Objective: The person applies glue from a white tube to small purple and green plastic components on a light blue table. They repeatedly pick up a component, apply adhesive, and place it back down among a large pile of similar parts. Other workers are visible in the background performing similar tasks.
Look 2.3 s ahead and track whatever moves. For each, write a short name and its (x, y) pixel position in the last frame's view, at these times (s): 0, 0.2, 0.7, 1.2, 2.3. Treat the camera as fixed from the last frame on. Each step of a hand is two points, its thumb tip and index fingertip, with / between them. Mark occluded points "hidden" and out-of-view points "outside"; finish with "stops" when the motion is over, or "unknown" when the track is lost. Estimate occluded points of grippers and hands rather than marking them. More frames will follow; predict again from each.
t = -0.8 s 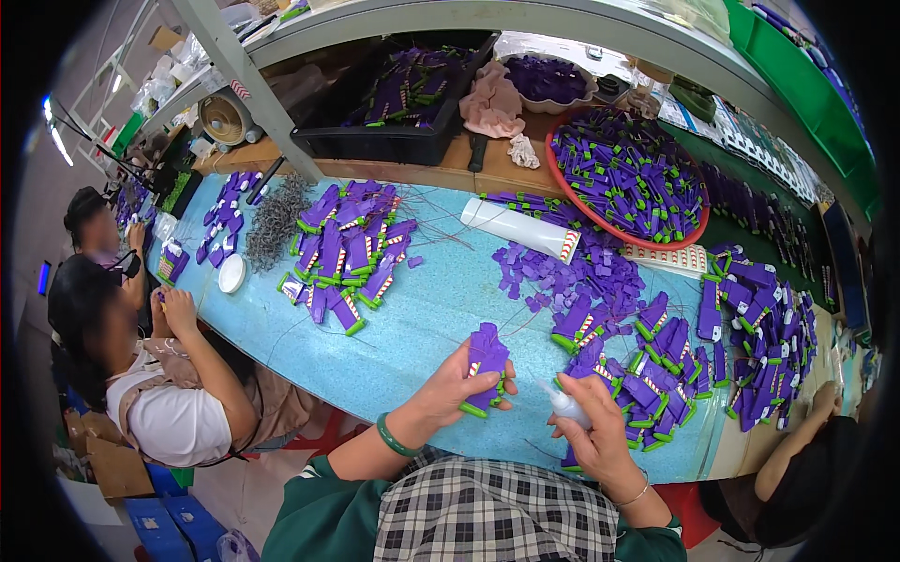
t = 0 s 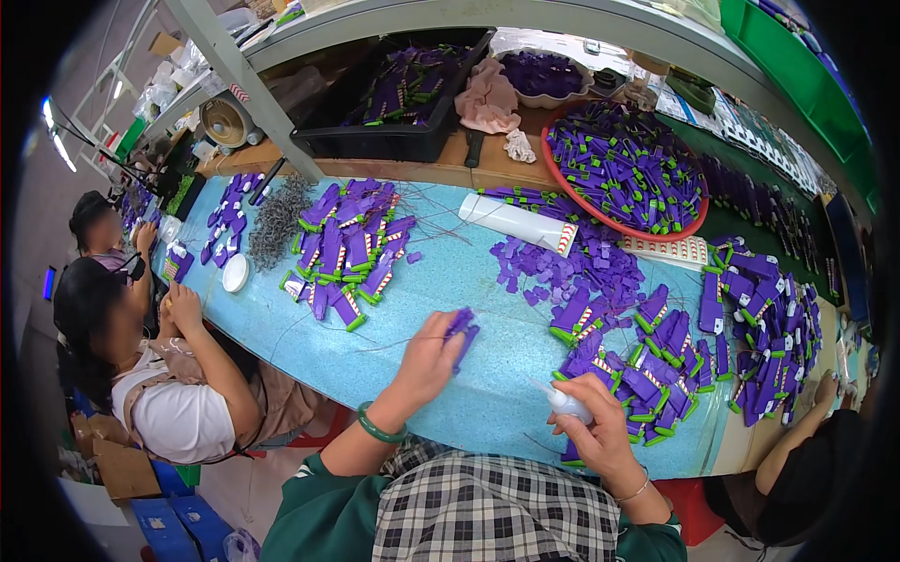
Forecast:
purple and green plastic components stack: (458, 339) (461, 336) (481, 349) (476, 338) (518, 380)
small white glue bottle: (568, 406) (574, 404) (617, 395) (584, 407) (576, 403)
left hand: (463, 340)/(462, 316) (465, 345)/(463, 319) (484, 371)/(478, 345) (479, 362)/(468, 324) (526, 403)/(537, 369)
right hand: (556, 417)/(553, 387) (563, 414)/(560, 385) (605, 406)/(611, 373) (569, 418)/(577, 383) (566, 404)/(579, 390)

